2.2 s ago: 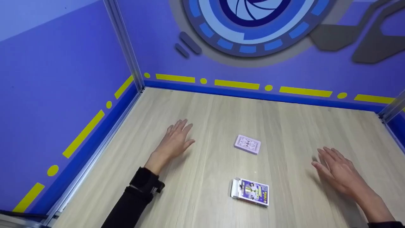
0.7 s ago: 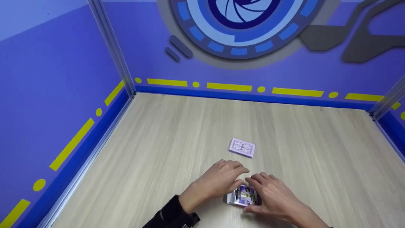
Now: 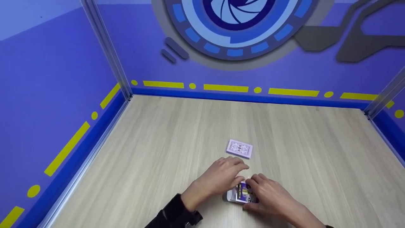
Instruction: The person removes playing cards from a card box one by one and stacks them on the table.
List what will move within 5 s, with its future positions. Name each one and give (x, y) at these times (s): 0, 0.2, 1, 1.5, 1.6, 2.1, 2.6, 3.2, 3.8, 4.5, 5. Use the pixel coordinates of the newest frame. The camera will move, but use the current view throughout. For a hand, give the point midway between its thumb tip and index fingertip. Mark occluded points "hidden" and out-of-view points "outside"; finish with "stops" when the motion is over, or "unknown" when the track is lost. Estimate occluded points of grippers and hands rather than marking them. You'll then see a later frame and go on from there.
purple card box: (244, 193) (251, 185) (277, 154) (283, 151) (284, 151) (284, 155) (287, 156) (290, 155) (294, 155) (299, 156) (298, 156)
pink-backed playing card: hidden hidden hidden hidden hidden hidden (274, 149) (271, 149) (260, 145) (245, 146) (243, 149)
left hand: (248, 174) (252, 169) (268, 147) (274, 143) (276, 144) (275, 148) (272, 147) (271, 154) (256, 146) (240, 148) (239, 149)
right hand: (247, 197) (253, 188) (276, 158) (283, 154) (284, 154) (284, 158) (286, 159) (289, 159) (292, 159) (299, 160) (299, 161)

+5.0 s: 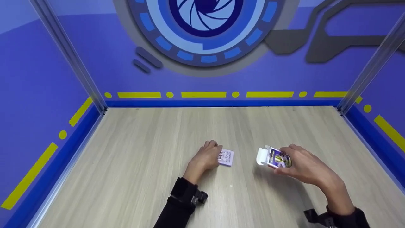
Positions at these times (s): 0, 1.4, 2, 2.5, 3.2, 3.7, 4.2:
purple card box: (278, 159) (270, 158) (267, 161) (268, 161) (268, 159) (270, 159) (276, 156)
pink-backed playing card: hidden hidden hidden (253, 160) (248, 159) (246, 156) (227, 148)
left hand: (221, 157) (256, 158) (257, 159) (256, 158) (251, 162) (244, 157) (225, 149)
right hand: (278, 164) (269, 163) (267, 165) (267, 165) (268, 164) (270, 163) (276, 160)

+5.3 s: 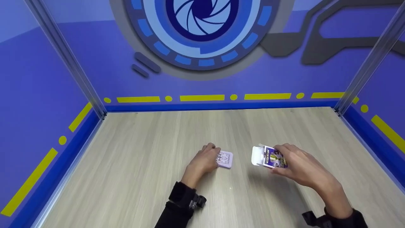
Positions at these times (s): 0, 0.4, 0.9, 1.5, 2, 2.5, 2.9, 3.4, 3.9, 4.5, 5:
purple card box: (275, 158) (274, 158) (276, 156) (272, 157) (267, 158) (266, 160) (266, 160) (267, 158) (267, 160) (271, 157) (274, 156)
pink-backed playing card: hidden hidden hidden hidden hidden hidden (251, 160) (251, 158) (252, 161) (241, 150) (227, 150)
left hand: (219, 159) (220, 159) (226, 148) (251, 156) (252, 158) (254, 159) (251, 156) (248, 153) (251, 163) (235, 150) (222, 150)
right hand: (274, 163) (274, 163) (277, 161) (272, 162) (267, 162) (264, 164) (265, 163) (266, 162) (266, 164) (271, 161) (273, 161)

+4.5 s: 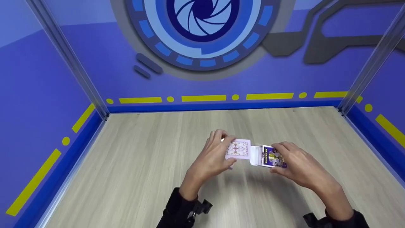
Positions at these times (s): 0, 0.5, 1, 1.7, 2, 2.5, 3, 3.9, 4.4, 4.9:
purple card box: (273, 157) (276, 157) (277, 156) (276, 158) (276, 158) (278, 156) (281, 153) (267, 158) (264, 159) (263, 161)
pink-backed playing card: hidden (225, 149) (228, 157) (228, 158) (229, 158) (225, 159) stops
left hand: (237, 150) (224, 150) (223, 157) (222, 159) (222, 159) (225, 155) (239, 147) (248, 155) stops
right hand: (273, 161) (275, 161) (277, 162) (276, 162) (275, 162) (278, 161) (280, 158) (265, 161) (264, 163) (262, 163)

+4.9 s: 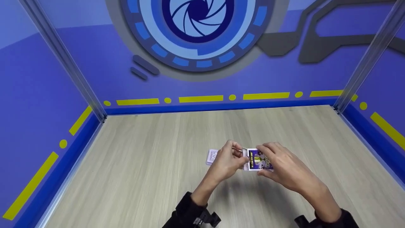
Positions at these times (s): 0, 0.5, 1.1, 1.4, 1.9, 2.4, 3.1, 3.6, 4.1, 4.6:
purple card box: (260, 160) (265, 156) (261, 161) (263, 159) (271, 154) (276, 152) stops
pink-backed playing card: (246, 160) (244, 155) (240, 161) (242, 158) (229, 149) (225, 153) (225, 155) (224, 157) (224, 158) (217, 157)
left hand: (246, 157) (240, 150) (244, 166) (243, 161) (229, 149) (223, 153) (223, 156) (222, 159) (222, 161) (224, 155)
right hand: (259, 162) (263, 160) (260, 164) (262, 162) (269, 157) (274, 156) stops

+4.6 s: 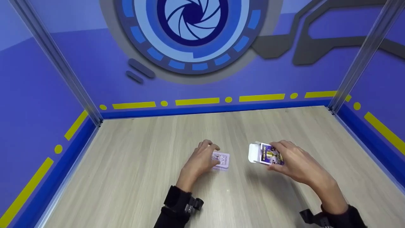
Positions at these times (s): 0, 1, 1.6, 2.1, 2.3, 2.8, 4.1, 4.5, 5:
purple card box: (271, 155) (261, 156) (259, 159) (258, 159) (258, 159) (263, 156) (271, 155) stops
pink-backed playing card: hidden hidden hidden hidden hidden (242, 155) (224, 149) (221, 154) (222, 158)
left hand: (221, 157) (245, 156) (245, 159) (244, 160) (244, 160) (240, 152) (223, 150) (221, 156) (219, 161)
right hand: (271, 159) (260, 160) (258, 162) (256, 163) (257, 163) (261, 159) (270, 158) stops

